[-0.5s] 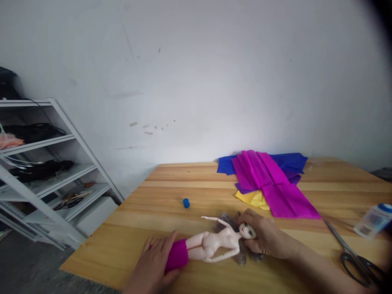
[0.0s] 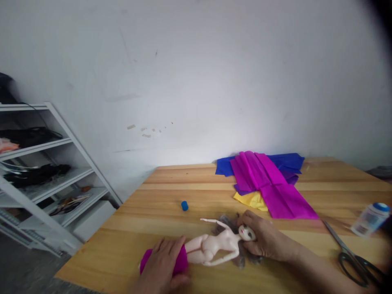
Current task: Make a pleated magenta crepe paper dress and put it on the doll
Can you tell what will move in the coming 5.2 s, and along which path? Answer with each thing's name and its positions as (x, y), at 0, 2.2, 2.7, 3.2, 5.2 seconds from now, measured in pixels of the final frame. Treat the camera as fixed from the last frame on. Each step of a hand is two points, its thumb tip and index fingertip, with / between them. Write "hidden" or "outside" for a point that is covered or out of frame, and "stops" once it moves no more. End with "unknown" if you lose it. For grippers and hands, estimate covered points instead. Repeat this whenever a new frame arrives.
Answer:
doll with grey hair: (218, 243) (218, 219) (213, 205) (203, 187) (242, 242)
pleated magenta paper dress: (171, 260) hidden (195, 266) (239, 243) (238, 266)
right hand: (251, 244)/(239, 232) (256, 223)/(258, 223) unknown

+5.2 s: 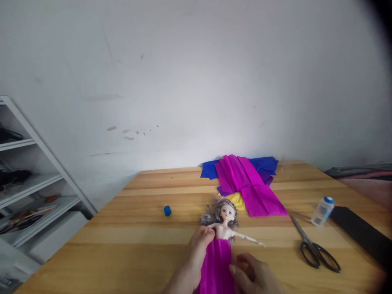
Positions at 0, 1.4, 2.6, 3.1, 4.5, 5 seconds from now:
doll with grey hair: (221, 243) (220, 242) (221, 243) (221, 243) (222, 241) (218, 233)
pleated magenta paper dress: (217, 267) (212, 270) (212, 276) (212, 277) (218, 274) (215, 265)
left hand: (213, 233)/(211, 238) (213, 236)/(217, 239) (218, 242)/(217, 242) (220, 243)/(218, 242) (216, 242)/(215, 245) (213, 234)/(213, 236)
right hand: (229, 266)/(231, 265) (232, 248)/(236, 259) (240, 257)/(234, 256) (234, 250)/(228, 250) (237, 249)/(231, 249) (230, 237)/(225, 235)

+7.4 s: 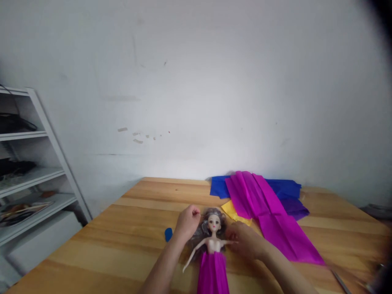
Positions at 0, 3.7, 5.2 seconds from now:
left hand: (197, 214)/(199, 215) (192, 233)/(199, 234) (172, 205)/(172, 205)
right hand: (233, 245)/(230, 247) outside (226, 244)/(224, 244)

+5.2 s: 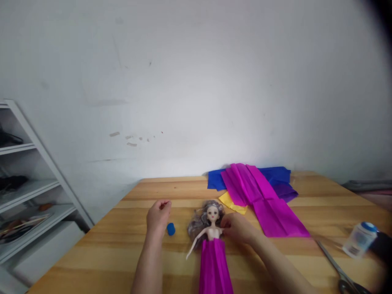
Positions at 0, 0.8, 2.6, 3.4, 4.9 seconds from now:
doll with grey hair: (213, 243) (212, 241) (208, 236) (208, 235) (206, 244)
pleated magenta paper dress: (214, 268) (214, 268) (214, 268) (214, 268) (203, 271)
left hand: (171, 201)/(171, 202) (208, 221)/(209, 203) (203, 201)/(202, 194) (217, 217)/(211, 214) unknown
right hand: (224, 231)/(222, 231) (221, 216)/(208, 200) (213, 208)/(209, 205) (211, 197)/(208, 197) (220, 249)/(217, 248)

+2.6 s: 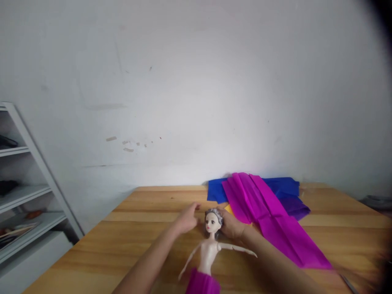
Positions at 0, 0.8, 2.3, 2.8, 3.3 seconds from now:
doll with grey hair: (207, 261) (207, 260) (204, 274) stops
pleated magenta paper dress: (203, 284) (203, 284) outside outside outside
left hand: (202, 216)/(201, 207) (218, 237)/(210, 233) unknown
right hand: (213, 226)/(209, 222) (211, 211)/(208, 211) (221, 283)/(217, 281) (221, 276)/(220, 278) (214, 260)/(215, 263)

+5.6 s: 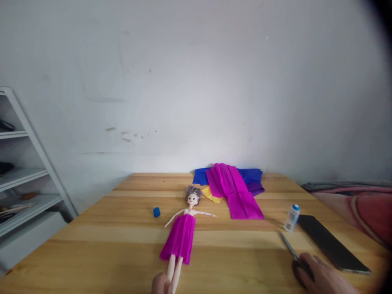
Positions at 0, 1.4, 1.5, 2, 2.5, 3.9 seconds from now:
glue bottle with blue top: (292, 218) (291, 212) (286, 204) (284, 196) stops
large magenta crepe paper sheet: (233, 191) (233, 191) (233, 191) (233, 191) (233, 191) (247, 186)
right hand: (300, 267)/(299, 269) (282, 211)/(284, 212) (279, 204)/(282, 206) (276, 198)/(282, 200) (242, 195)/(235, 192) (224, 179)/(220, 176)

